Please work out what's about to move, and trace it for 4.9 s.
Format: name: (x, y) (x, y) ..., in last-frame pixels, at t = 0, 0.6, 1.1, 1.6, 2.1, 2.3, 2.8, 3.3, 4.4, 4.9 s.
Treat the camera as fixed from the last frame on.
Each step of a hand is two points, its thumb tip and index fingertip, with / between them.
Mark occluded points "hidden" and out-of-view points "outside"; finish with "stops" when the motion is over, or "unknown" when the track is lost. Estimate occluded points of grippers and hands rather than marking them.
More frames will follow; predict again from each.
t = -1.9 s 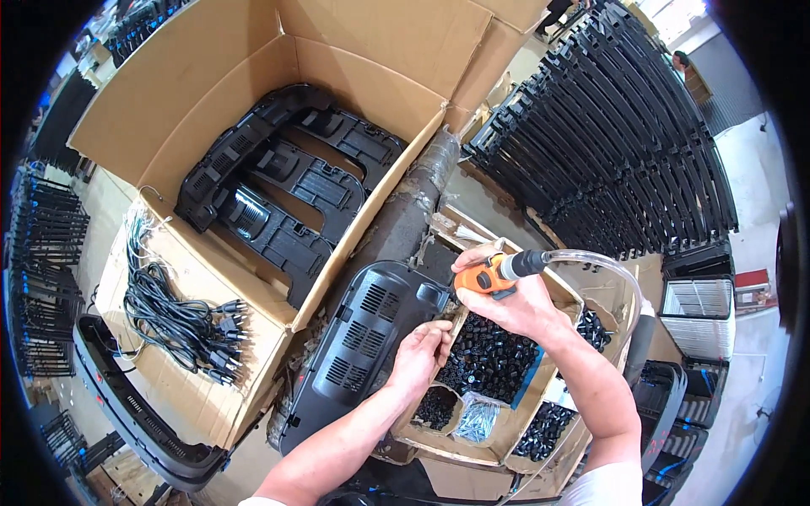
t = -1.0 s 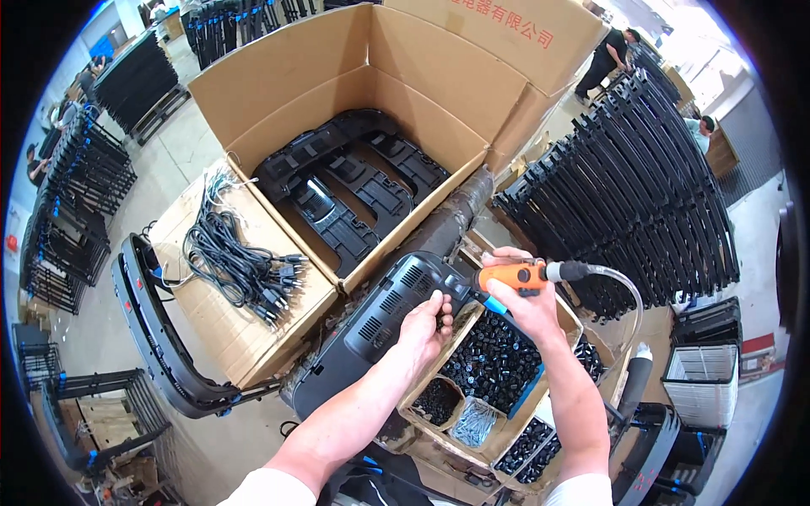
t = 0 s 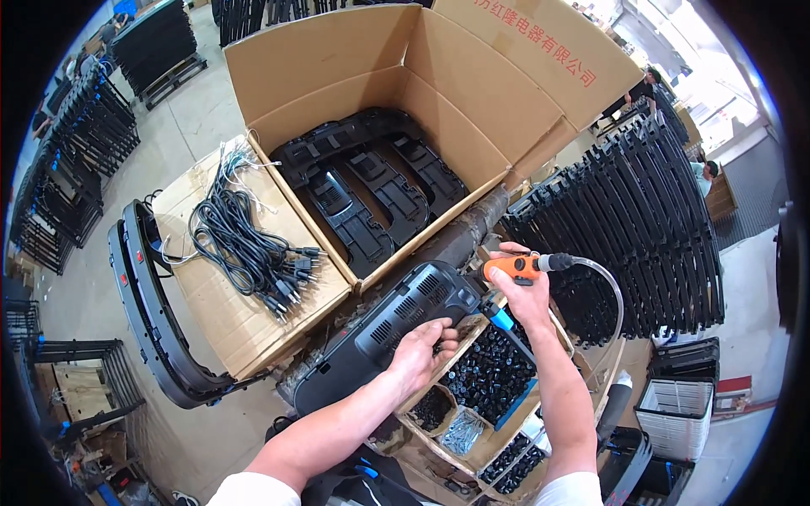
orange pneumatic screwdriver: (516, 267) (501, 261) (501, 244) (499, 247) (499, 250) (506, 259) (491, 298) (483, 296) (457, 255) (448, 256)
handful of small black screws: (438, 347) (417, 351) (415, 349) (418, 345) (422, 337) (426, 324) (425, 316) (422, 315) (405, 410) (378, 412)
left hand: (437, 323)/(449, 323) (417, 326)/(427, 331) (415, 321)/(425, 330) (417, 318)/(428, 324) (420, 311)/(432, 315) (419, 300)/(431, 302) (415, 288)/(427, 292) (413, 287)/(428, 290) (405, 390)/(418, 393) (378, 392)/(391, 395)
right hand: (494, 273)/(504, 249) (480, 270)/(483, 256) (484, 256)/(486, 240) (482, 258)/(483, 246) (478, 259)/(481, 241) (481, 268)/(488, 244) (466, 305)/(472, 270) (457, 304)/(464, 269) (433, 268)/(436, 252) (431, 268)/(434, 252)

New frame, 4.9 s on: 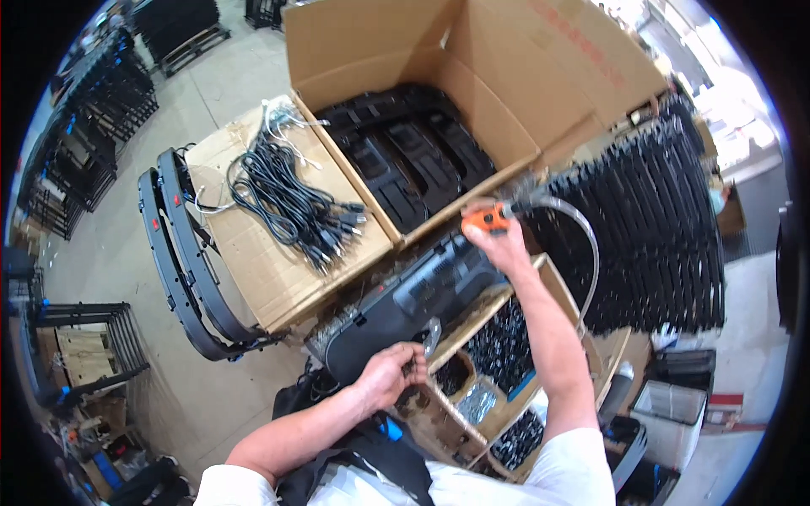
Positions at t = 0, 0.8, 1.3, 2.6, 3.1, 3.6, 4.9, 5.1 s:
orange pneumatic screwdriver: (487, 219) (561, 496) outside (584, 478) (581, 469) (571, 459) (526, 387) (521, 390)
left hand: (411, 347)/(423, 350) (430, 399)/(426, 399) (462, 440)/(465, 423) (512, 448)/(527, 433) (516, 441)/(523, 434) (514, 436)/(516, 429) (467, 396)/(471, 392) (445, 396)/(453, 393)
right hand: (471, 228)/(474, 214) (543, 468)/(570, 449) (496, 462)/(518, 453) (490, 435)/(492, 410) (481, 427)/(485, 409) (483, 426)/(488, 415) (506, 372)/(507, 373) (477, 388)/(484, 381)

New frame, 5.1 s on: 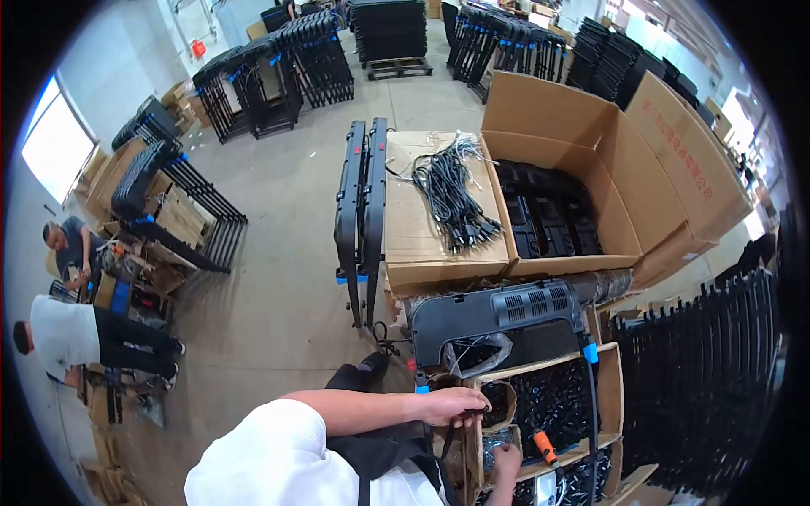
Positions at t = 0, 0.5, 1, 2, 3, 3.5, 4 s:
left hand: (482, 406)/(489, 410) (494, 402)/(495, 407) (497, 395)/(497, 401) (488, 400)/(490, 407) (492, 416)/(491, 419) (490, 392)/(491, 398) (480, 380)/(480, 390)
right hand: (498, 448)/(508, 446) (498, 452)/(506, 454) (504, 456)/(509, 458) (507, 427)/(510, 428) (495, 424)/(496, 421) (499, 408)/(500, 400) (489, 391)/(497, 386)

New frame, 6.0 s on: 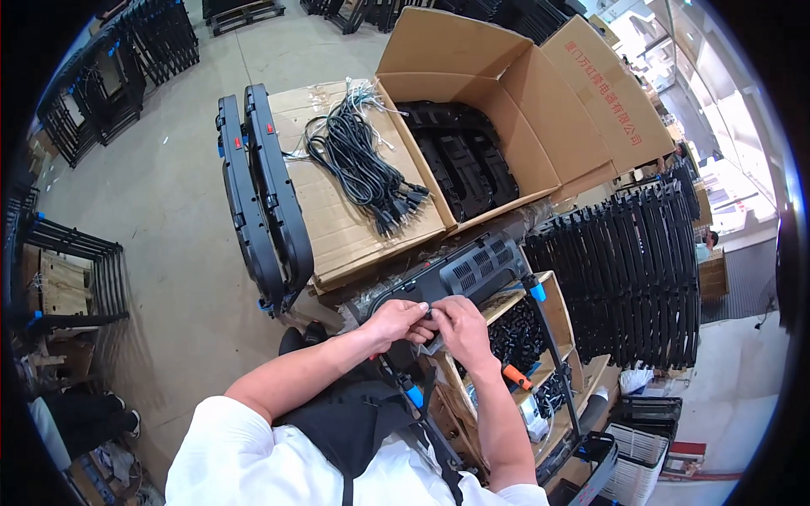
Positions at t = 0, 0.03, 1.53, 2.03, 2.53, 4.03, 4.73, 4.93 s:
orange pneumatic screwdriver: (516, 377) (516, 377) (516, 377) (516, 377) (516, 377) (509, 353) (555, 350) (543, 326)
handful of small black screws: hidden hidden hidden hidden hidden hidden (474, 322) (474, 302)
left hand: (427, 305)/(434, 320) (429, 304)/(436, 319) (434, 346)/(437, 355) (453, 345)/(455, 352) (468, 348)/(464, 352) (453, 359)/(458, 355) (481, 300)/(485, 309) (479, 279)/(486, 287)
right hand: (438, 315)/(439, 309) (438, 314)/(440, 307) (482, 246)/(486, 238) (447, 364)/(451, 348) (442, 356)/(442, 349) (497, 345)/(510, 346) (544, 344)/(560, 330) (531, 318)/(547, 304)

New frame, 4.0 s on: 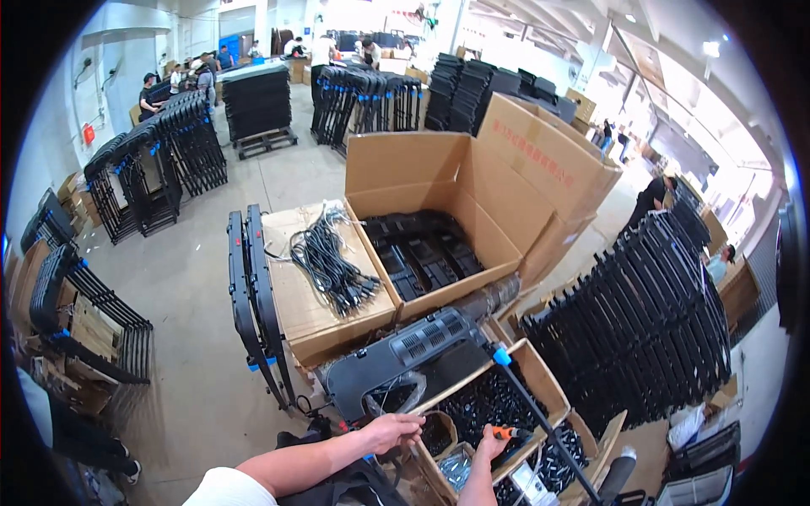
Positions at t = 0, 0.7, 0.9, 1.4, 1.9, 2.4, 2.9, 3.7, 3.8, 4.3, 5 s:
orange pneumatic screwdriver: (504, 433) (508, 400) (486, 377) (479, 354) (479, 336) (485, 322) (478, 312) (484, 304) (484, 316) (469, 354) (467, 338)
handful of small black screws: hidden (434, 390) (432, 371) (427, 357) (438, 349) (440, 362) hidden hidden hidden hidden hidden
left hand: (416, 425)/(424, 424) (439, 369)/(445, 377) (435, 350)/(443, 357) (430, 338)/(439, 342) (436, 330)/(445, 334) (438, 348)/(447, 352) (434, 362)/(442, 372) (419, 369)/(424, 378) (413, 359)/(420, 367) (416, 339)/(424, 347) (415, 337)/(428, 342)
right hand: (488, 426)/(505, 426) (488, 392)/(509, 378) (467, 367)/(487, 354) (457, 344)/(476, 332) (454, 328)/(471, 313) (464, 314)/(480, 304) (456, 307)/(471, 297) (460, 303)/(474, 292) (462, 312)/(478, 298) (446, 349)/(463, 332) (442, 332)/(458, 315)

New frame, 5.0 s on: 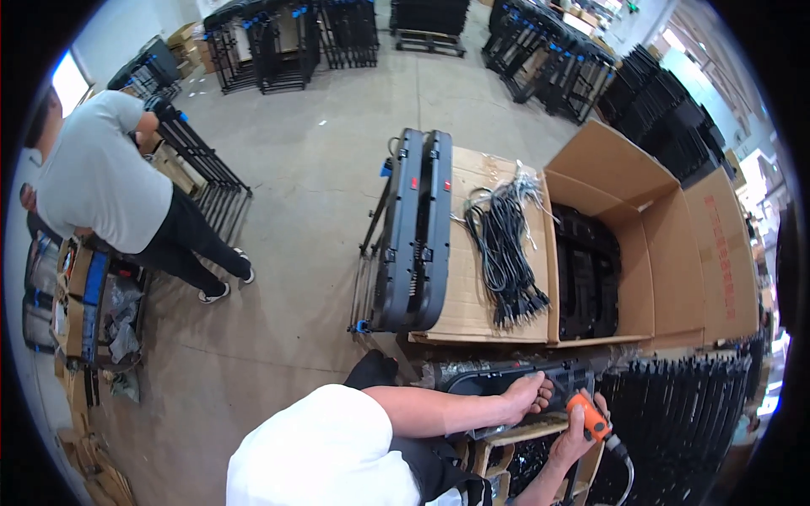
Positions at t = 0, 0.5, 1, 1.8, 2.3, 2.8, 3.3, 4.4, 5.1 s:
orange pneumatic screwdriver: (590, 419) (603, 401) (601, 390) (605, 368) (549, 450) (529, 465) (524, 449) (543, 393) (527, 440)
left hand: (544, 377)/(551, 387) (507, 423)/(508, 431) (502, 414)/(503, 421) (513, 397)/(514, 408) (499, 388)/(503, 397) (489, 400)/(494, 409) (489, 393)/(490, 404) (485, 398)/(489, 405) (486, 382)/(490, 393)
right hand: (579, 408)/(599, 396) (592, 390)/(608, 381) (587, 379)/(603, 373) (589, 363)/(601, 353) (534, 443)/(558, 426) (515, 455)/(539, 444) (508, 439)/(534, 426) (524, 384)/(537, 376) (512, 429)/(538, 417)

